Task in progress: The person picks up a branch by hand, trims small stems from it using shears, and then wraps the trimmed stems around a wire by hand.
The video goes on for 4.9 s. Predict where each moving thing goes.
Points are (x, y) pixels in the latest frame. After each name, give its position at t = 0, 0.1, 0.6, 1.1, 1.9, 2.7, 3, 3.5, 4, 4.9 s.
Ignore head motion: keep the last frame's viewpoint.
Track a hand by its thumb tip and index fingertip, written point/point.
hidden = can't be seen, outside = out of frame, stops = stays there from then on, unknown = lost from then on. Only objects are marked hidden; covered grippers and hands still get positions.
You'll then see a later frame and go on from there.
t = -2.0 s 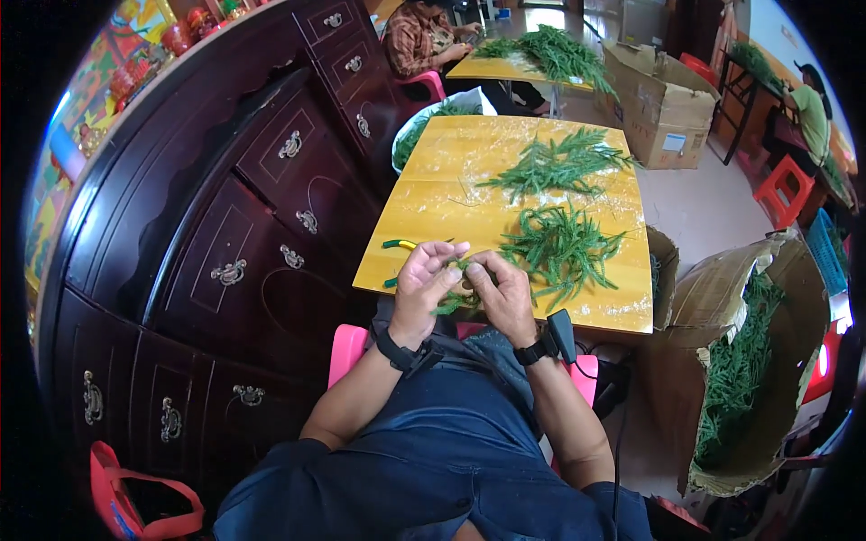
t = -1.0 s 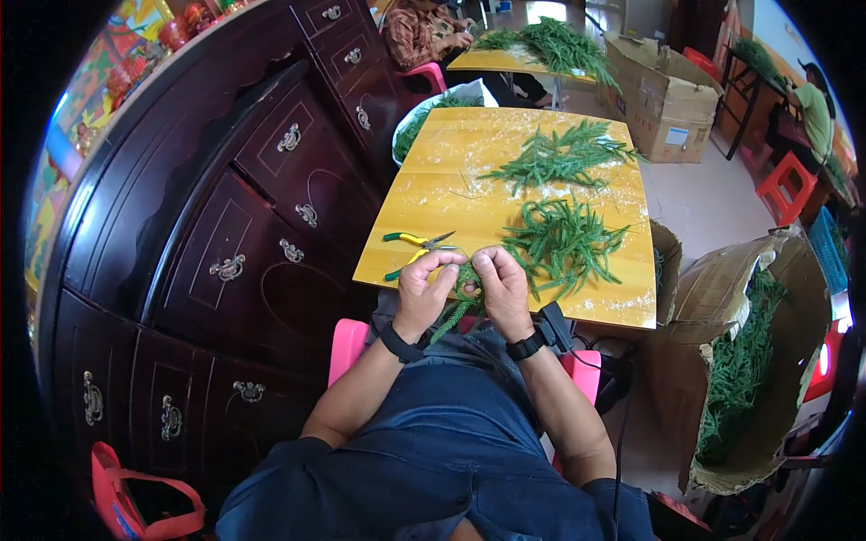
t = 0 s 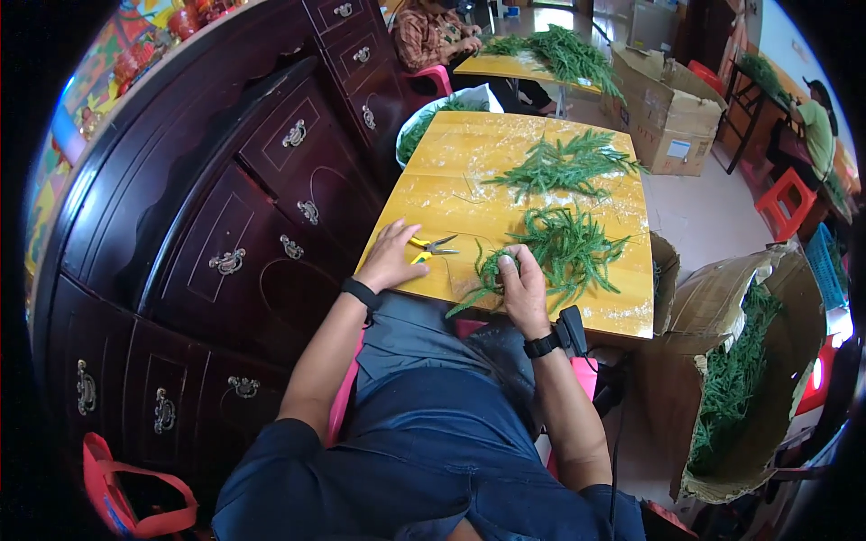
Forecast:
yellow and green pliers: (422, 249) (424, 248) (427, 249) (443, 263) (466, 260) (456, 270) (459, 272) (465, 272) (450, 259) (430, 251)
green artificial sprig: (487, 276) (491, 275) (491, 263) (486, 264) (474, 273) (480, 277) (473, 284) (472, 285) (475, 274) (615, 292)
left hand: (421, 253)/(416, 227) (420, 257)/(416, 227) (407, 265)/(406, 245) (422, 289)/(425, 277) (448, 285)/(452, 265) (464, 296)/(463, 277) (467, 293)/(465, 284) (466, 290)/(461, 293) (464, 267)/(463, 278) (446, 254)/(468, 262)
right hand: (502, 257)/(500, 259) (506, 257)/(504, 259) (503, 245)/(500, 247) (498, 246)/(498, 248) (485, 253)/(486, 254) (484, 257)/(485, 260) (482, 259)/(481, 261) (480, 259)/(481, 261) (489, 251)/(484, 252) (627, 270)/(632, 264)

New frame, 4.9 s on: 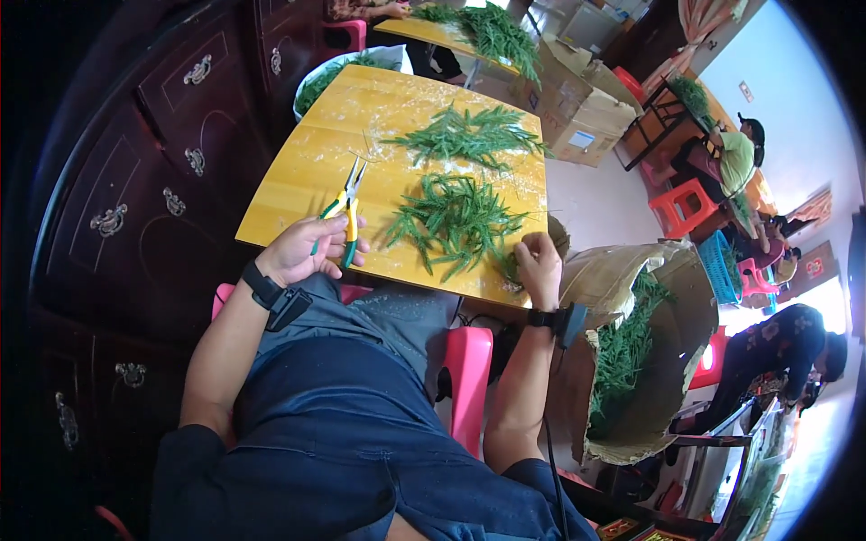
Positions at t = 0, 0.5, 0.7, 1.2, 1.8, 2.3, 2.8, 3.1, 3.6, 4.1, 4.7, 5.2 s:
yellow and green pliers: (345, 208) (341, 210) (348, 210) (358, 217) (352, 241) (357, 239) (348, 228) (340, 216) (349, 216) (356, 223) (358, 227) (360, 217)
green artificial sprig: hidden hidden (472, 208) (470, 200) (430, 239) (414, 243) (387, 221) (367, 225) (369, 229) (376, 236) (377, 237) (389, 226)
left hand: (338, 215)/(360, 225) (337, 221)/(360, 225) (344, 224)/(367, 227) (357, 243)/(373, 235) (350, 270)/(353, 240) (354, 267)/(361, 246) (350, 256)/(352, 248) (347, 240)/(346, 238) (347, 247)/(346, 231) (348, 252)/(352, 233) (361, 255)/(362, 249) (358, 237)/(359, 242)
right hand: (522, 245)/(527, 240) (507, 200)/(513, 200) (473, 206)/(486, 209) (461, 192)/(469, 194) (426, 210)/(407, 228) (410, 216)/(387, 226) (402, 202)/(402, 206) (384, 199)/(383, 206) (376, 205)/(374, 212) (380, 208)/(381, 219) (384, 212)/(385, 221) (399, 204)/(398, 214)

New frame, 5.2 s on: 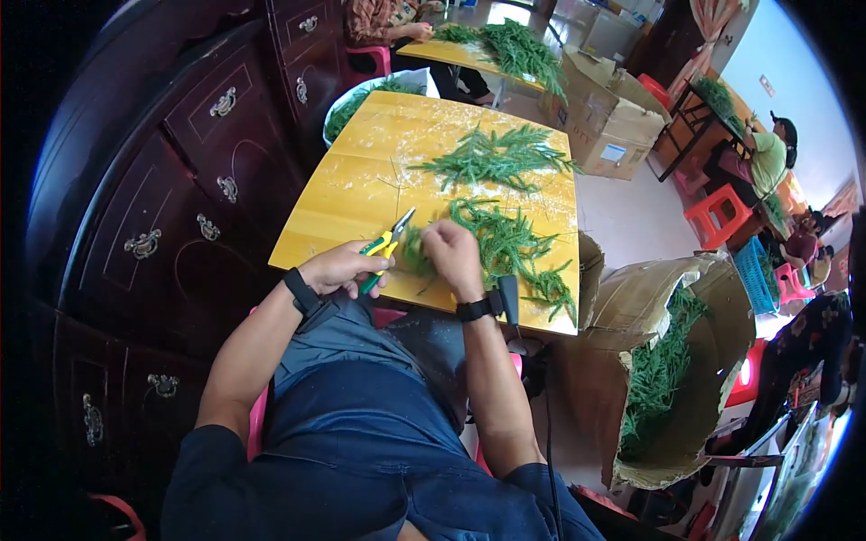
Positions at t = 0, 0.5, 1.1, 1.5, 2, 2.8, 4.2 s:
yellow and green pliers: (387, 243) (356, 243) (369, 243) (370, 246) (365, 243) (400, 257) (386, 247)
green artificial sprig: (417, 252) (542, 241) (536, 272) hidden hidden hidden hidden
green artificial sprig: hidden hidden hidden hidden (428, 223) (478, 199) (456, 226)
left hand: (386, 264)/(387, 268) (355, 261)/(370, 263) (365, 261)/(380, 265) (366, 263)/(380, 265) (362, 259)/(378, 261) (398, 277)/(410, 276) (384, 278)/(382, 247)
right hand: (426, 230)/(425, 240) (571, 215)/(560, 224) (546, 253)/(558, 245) (498, 237)/(515, 218) (435, 218)/(442, 201) (485, 199)/(486, 192) (467, 207)/(466, 215)

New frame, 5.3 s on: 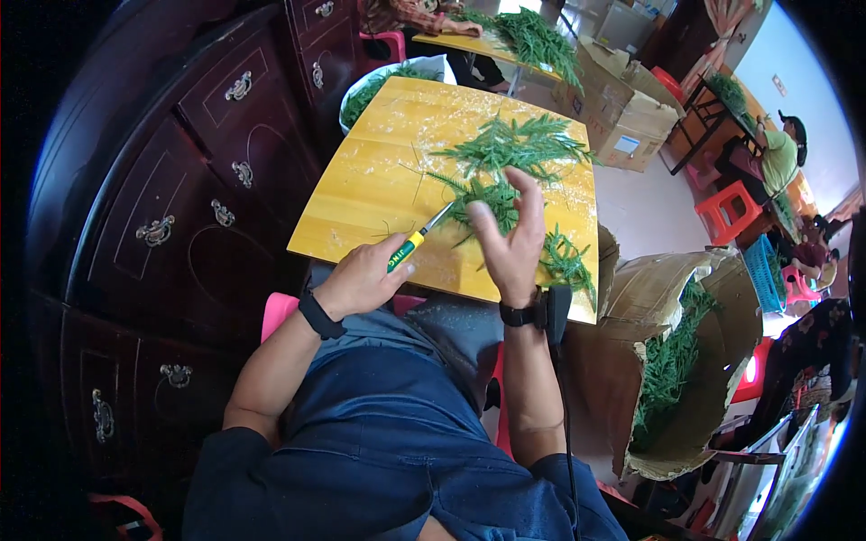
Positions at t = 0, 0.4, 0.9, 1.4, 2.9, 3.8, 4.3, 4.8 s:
yellow and green pliers: (414, 241) (414, 237) (413, 234) (415, 240) (410, 232) (406, 223) (387, 221) (399, 219)
green artificial sprig: (471, 200) (456, 205) (431, 218) (427, 229) (419, 224) (420, 215) (510, 204) (567, 244)
left hand: (411, 270)/(410, 244) (415, 271)/(409, 251) (407, 265)/(402, 242) (403, 269)/(404, 243) (404, 256)/(396, 244) (409, 250)/(405, 242) (392, 228)/(401, 232) (399, 223)/(412, 229)
right hand: (492, 195)/(502, 188) (471, 212)/(472, 206) (448, 221)/(448, 221) (439, 225)/(435, 226) (431, 220)/(433, 218) (430, 217)/(430, 214) (541, 192)/(531, 186) (588, 225)/(590, 217)

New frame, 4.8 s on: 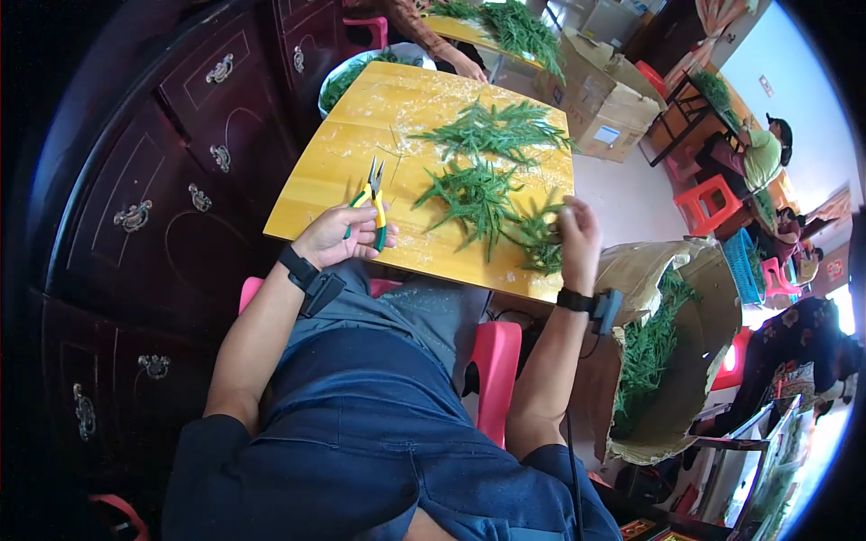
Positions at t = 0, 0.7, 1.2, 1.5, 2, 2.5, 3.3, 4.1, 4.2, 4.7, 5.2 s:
yellow and green pliers: (372, 202) (379, 203) (398, 219) (399, 218) (395, 211) (385, 200) (394, 208) (392, 207) (390, 208) (375, 218) (386, 221)
green artificial sprig: hidden (482, 192) (465, 210) (468, 226) (457, 215) (431, 185) (413, 227) (406, 236) (405, 229) (396, 220) (403, 222)
left hand: (372, 206)/(385, 212) (381, 223)/(393, 217) (398, 253)/(402, 230) (387, 248)/(390, 218) (383, 235)/(385, 207) (374, 228)/(370, 207) (388, 239)/(382, 213) (381, 238)/(379, 211) (384, 240)/(379, 215) (369, 246)/(368, 216) (377, 251)/(379, 220)
right hand: (562, 207)/(564, 199) (484, 189)/(494, 187) (467, 199)/(461, 191) (461, 205)/(457, 202) (460, 203)/(447, 206) (428, 202)/(433, 181) (425, 209)/(425, 209) (417, 212)/(416, 215) stops

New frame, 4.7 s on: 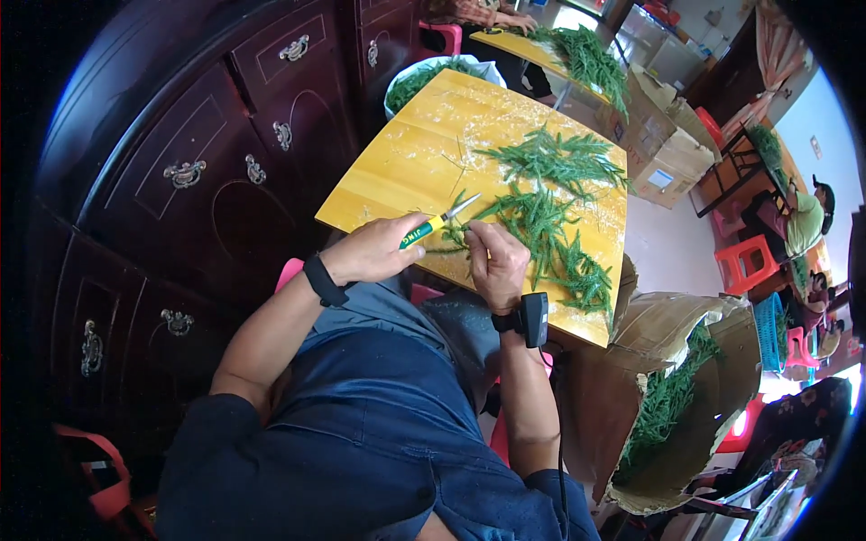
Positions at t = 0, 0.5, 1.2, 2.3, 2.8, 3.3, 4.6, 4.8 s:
yellow and green pliers: (433, 225) (444, 230) (443, 221) (456, 229) (453, 230) (446, 233) (440, 218) (439, 221)
green artificial sprig: (455, 231) (460, 234) (458, 234) (466, 238) (464, 237) (471, 254) hidden hidden
left hand: (423, 251)/(426, 221) (429, 258)/(436, 227) (434, 252)/(438, 221) (433, 255)/(443, 227) (450, 259)/(444, 231) (453, 247)/(452, 245) (442, 231)/(453, 236) (441, 236)/(454, 240)
right hand: (473, 232)/(473, 227) (478, 232)/(477, 227) (474, 230)/(475, 225) (477, 225)/(477, 224) (474, 225)/(475, 223) (477, 224)/(475, 224) (566, 217)/(577, 213) (527, 225)/(542, 223)

